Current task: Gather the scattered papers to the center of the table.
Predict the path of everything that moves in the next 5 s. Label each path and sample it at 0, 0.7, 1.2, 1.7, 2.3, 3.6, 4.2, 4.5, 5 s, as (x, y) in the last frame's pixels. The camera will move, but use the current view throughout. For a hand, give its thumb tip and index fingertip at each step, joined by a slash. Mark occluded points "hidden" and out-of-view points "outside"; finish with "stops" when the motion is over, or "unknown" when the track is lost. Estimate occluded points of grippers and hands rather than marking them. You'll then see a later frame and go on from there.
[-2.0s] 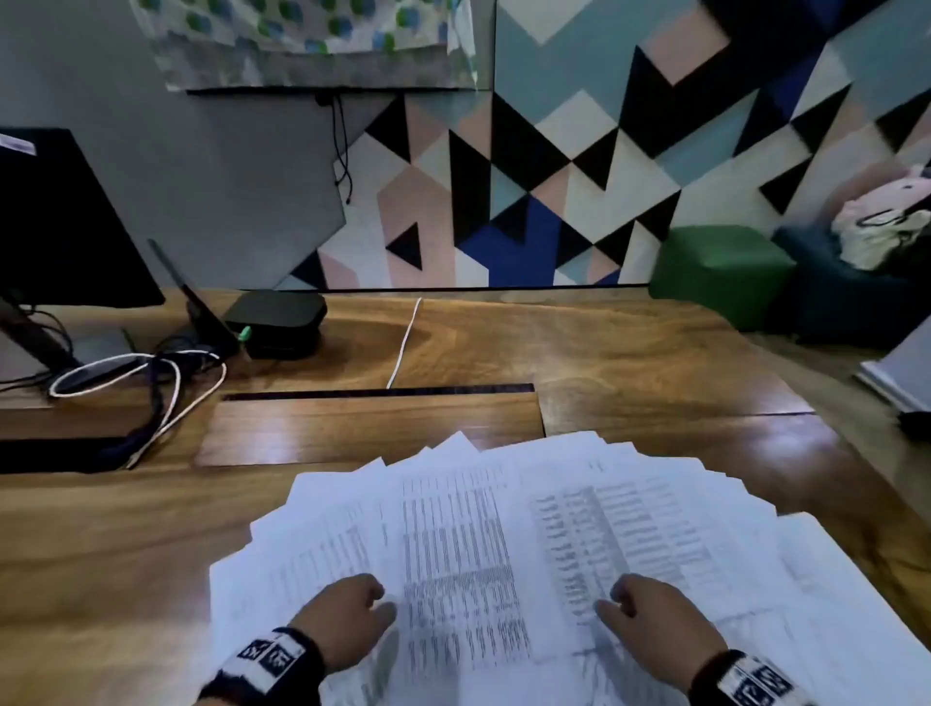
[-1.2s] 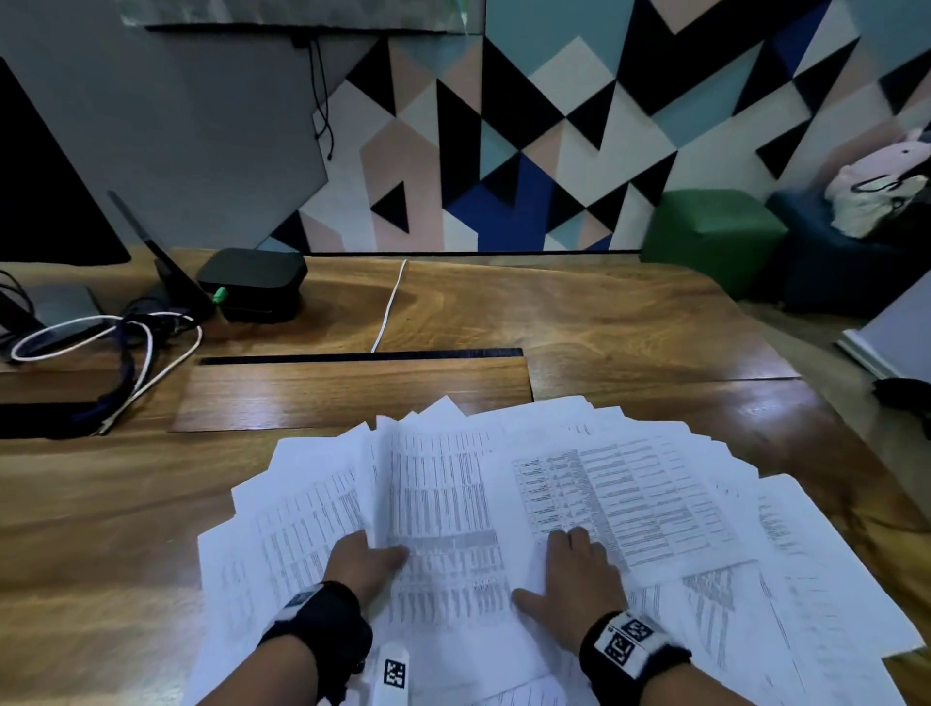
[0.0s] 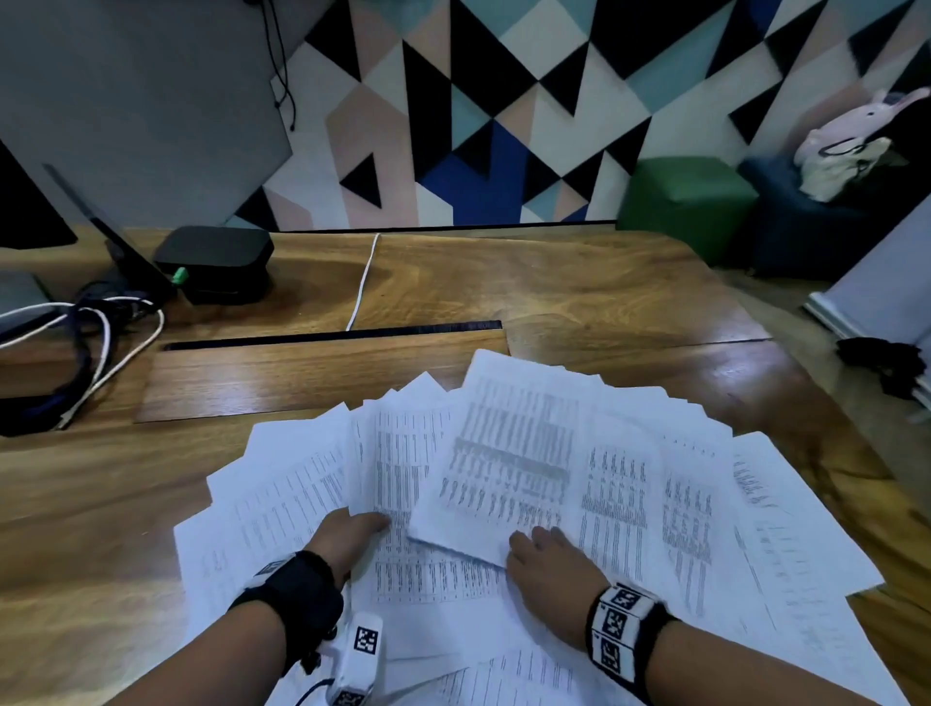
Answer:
white printed paper sheets: (473, 531) (484, 547) (474, 552) (469, 507) (468, 537) (473, 542) (471, 541) (464, 540) (474, 513)
left hand: (393, 515)/(384, 519) (367, 526)/(364, 531) (359, 533)/(358, 540) (337, 533)/(337, 535) (391, 486)/(404, 510) (363, 550)/(364, 548) (364, 551)/(362, 550) (368, 552)/(368, 549) (357, 554)/(357, 546)
right hand: (556, 615)/(543, 599) (598, 536)/(676, 535) (573, 545)/(598, 536) (617, 450)/(609, 454) (526, 530)/(527, 530) (643, 529)/(730, 544) (611, 522)/(641, 525) (531, 525)/(548, 516) (634, 481)/(625, 475)

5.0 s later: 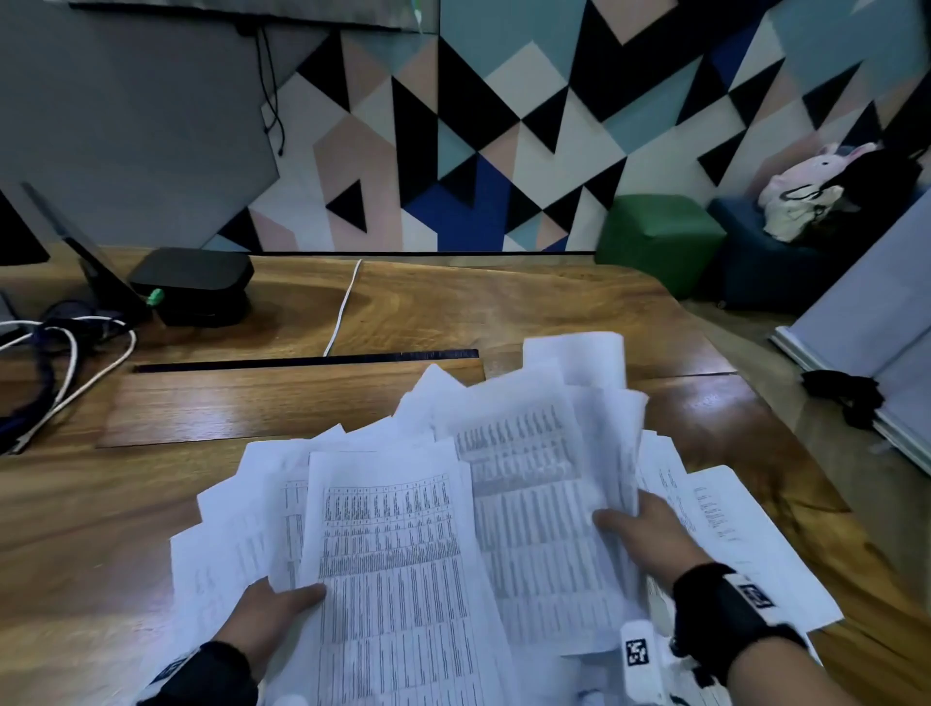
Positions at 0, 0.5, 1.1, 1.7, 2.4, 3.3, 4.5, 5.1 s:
white printed paper sheets: (444, 546) (478, 528) (461, 562) (467, 539) (438, 553) (424, 570) (431, 577) (434, 570)
left hand: (323, 589)/(323, 581) (296, 589)/(302, 582) (354, 544)/(354, 562) (319, 557)/(286, 561) (360, 564)/(353, 565) (300, 596)/(291, 597) (310, 599)/(298, 600) (311, 600)/(299, 595)
right hand: (601, 514)/(593, 507) (686, 455)/(684, 444) (562, 603)/(572, 587) (657, 457)/(655, 445) (535, 529)/(547, 538) (589, 539)/(646, 518) (568, 586)/(579, 590) (633, 544)/(709, 550)

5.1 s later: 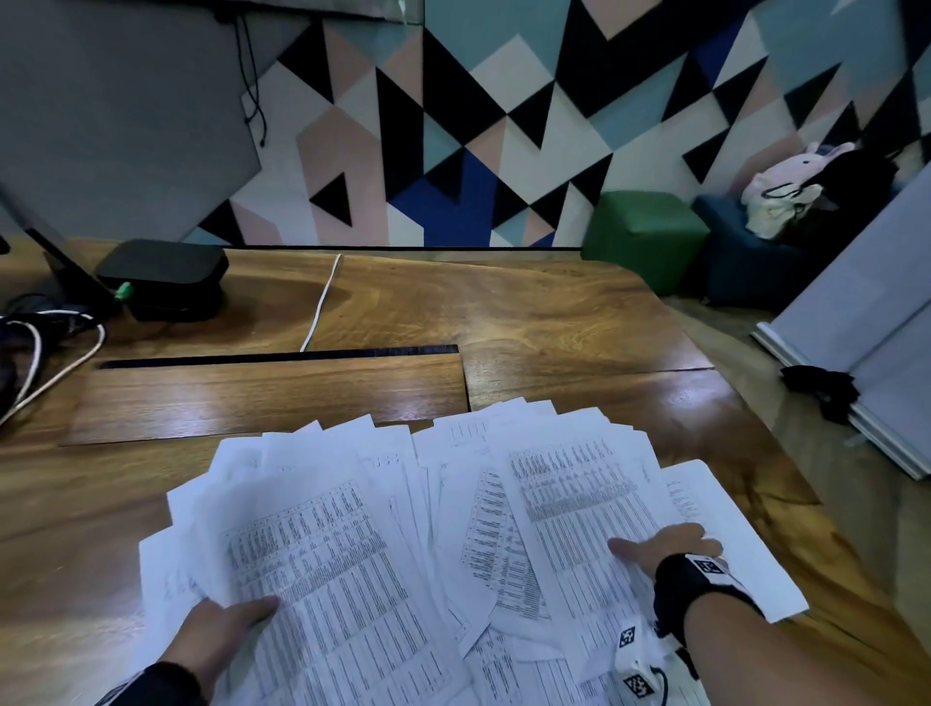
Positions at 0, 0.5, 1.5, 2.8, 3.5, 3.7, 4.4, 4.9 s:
white printed paper sheets: (407, 568) (413, 570) (426, 545) (413, 533) (417, 546) (413, 547) (386, 565) (377, 559)
left hand: (280, 600)/(268, 595) (280, 605)/(266, 604) (328, 552)/(326, 562) (282, 572)/(271, 576) (282, 586)/(283, 580) (277, 591)/(284, 579) (313, 566)/(305, 574) (316, 572)/(324, 569)
right hand: (607, 538)/(682, 544) (599, 541)/(598, 536) (538, 541)/(528, 539) (572, 462)/(561, 456) (610, 407)/(593, 396) (594, 424)/(584, 400) (454, 535)/(499, 512) (477, 492)/(488, 516)

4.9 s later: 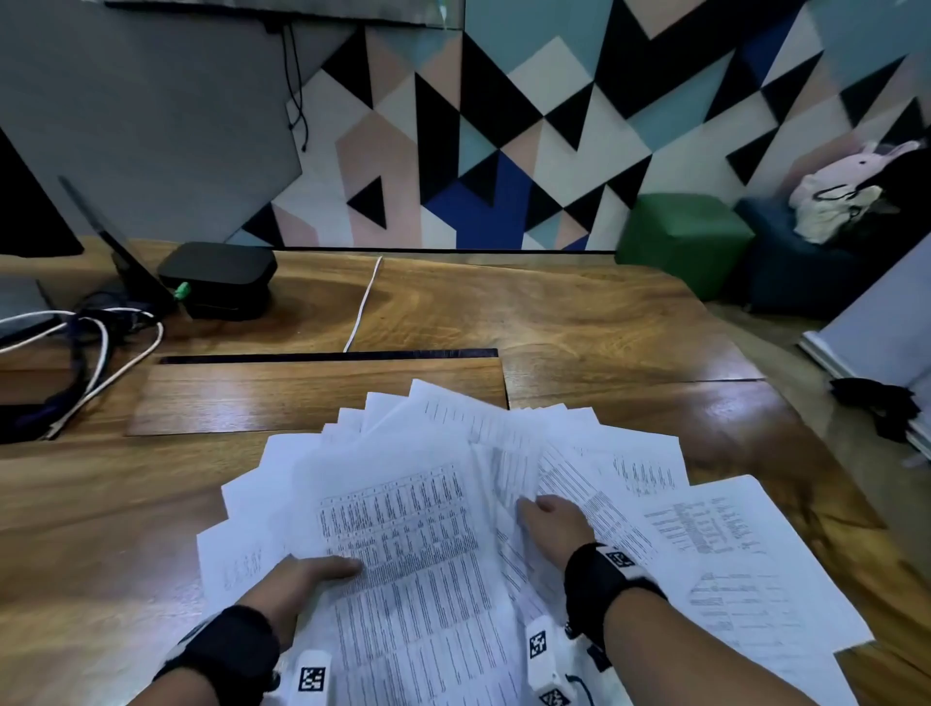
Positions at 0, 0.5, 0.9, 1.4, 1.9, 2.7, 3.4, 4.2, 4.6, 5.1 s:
white printed paper sheets: (422, 560) (423, 562) (426, 567) (435, 575) (449, 567) (440, 573) (455, 570) (453, 580) (449, 588) (459, 583)
left hand: (364, 570)/(370, 567) (321, 568)/(320, 555) (319, 574)/(314, 569) (324, 579)/(318, 570) (353, 553)/(321, 560) (364, 532)/(357, 535) (344, 574)/(334, 571) stops
right hand: (520, 498)/(532, 524) (576, 541)/(630, 512) (613, 557)/(624, 557) (599, 579)/(646, 568) (596, 439)/(594, 421) (512, 543)/(534, 569) (609, 616)/(614, 548) (638, 584)/(634, 570) (659, 548)/(616, 506) (653, 517)/(657, 489)

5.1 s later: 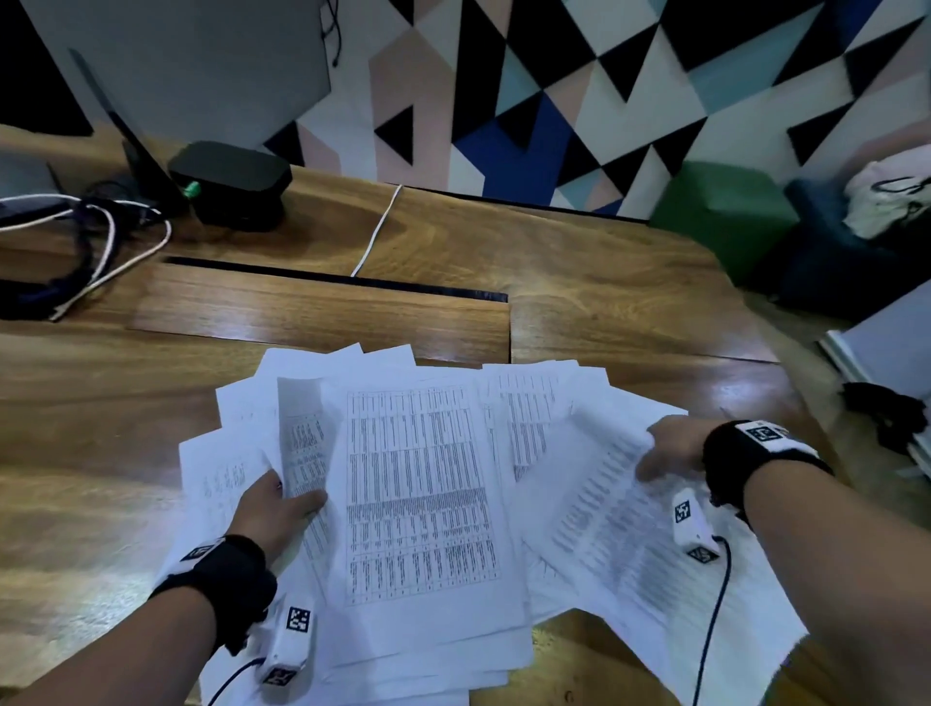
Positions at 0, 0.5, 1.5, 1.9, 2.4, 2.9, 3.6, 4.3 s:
white printed paper sheets: (436, 509) (432, 507) (408, 454) (411, 484) (427, 497) (430, 491) (428, 502) (423, 483)
left hand: (325, 491)/(314, 485) (320, 498)/(314, 489) (325, 476)/(328, 471) (344, 451)/(335, 457) (332, 487)/(333, 474) (332, 487)/(332, 474) (331, 486)/(332, 471) (334, 480)/(335, 472)
right hand: (638, 476)/(648, 451) (618, 475)/(657, 495) (505, 392)/(506, 387) (482, 429)/(489, 443) (567, 477)/(655, 487) (572, 486)/(595, 475) (561, 485)/(609, 477) (598, 359)/(602, 349)

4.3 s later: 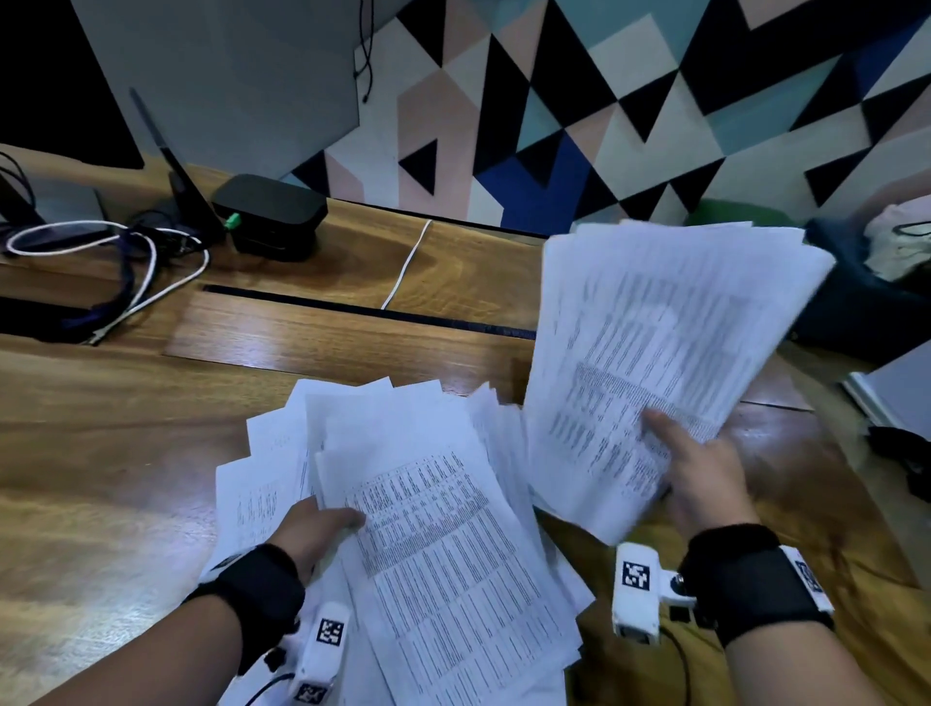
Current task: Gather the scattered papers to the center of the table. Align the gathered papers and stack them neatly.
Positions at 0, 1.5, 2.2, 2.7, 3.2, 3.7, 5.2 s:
white printed paper sheets: (458, 531) (329, 286) (376, 316) (352, 537) (361, 536) (350, 537) (299, 444)
left hand: (363, 522)/(364, 514) (280, 338)/(271, 313) (315, 340)/(325, 347) (257, 529)/(246, 520) (256, 528)/(248, 521) (259, 530)/(248, 528) (251, 443)/(248, 422)
right hand: (642, 411)/(646, 400) (344, 647)/(331, 561) (504, 562)/(572, 512) (527, 551)/(588, 549) (529, 552)/(557, 544) (492, 547)/(493, 540) (432, 562)/(430, 515)

